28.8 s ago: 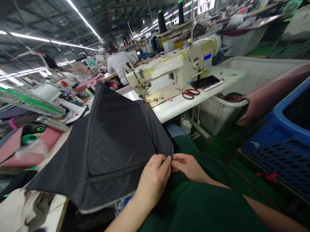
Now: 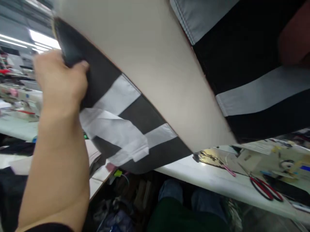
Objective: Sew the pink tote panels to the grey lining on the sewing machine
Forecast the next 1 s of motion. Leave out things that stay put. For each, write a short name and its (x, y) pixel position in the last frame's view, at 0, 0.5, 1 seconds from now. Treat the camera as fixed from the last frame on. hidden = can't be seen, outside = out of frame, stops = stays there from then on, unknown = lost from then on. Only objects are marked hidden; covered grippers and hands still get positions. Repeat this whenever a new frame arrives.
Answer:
cream and black tote panel with grey strips: hidden (188, 113) (148, 135)

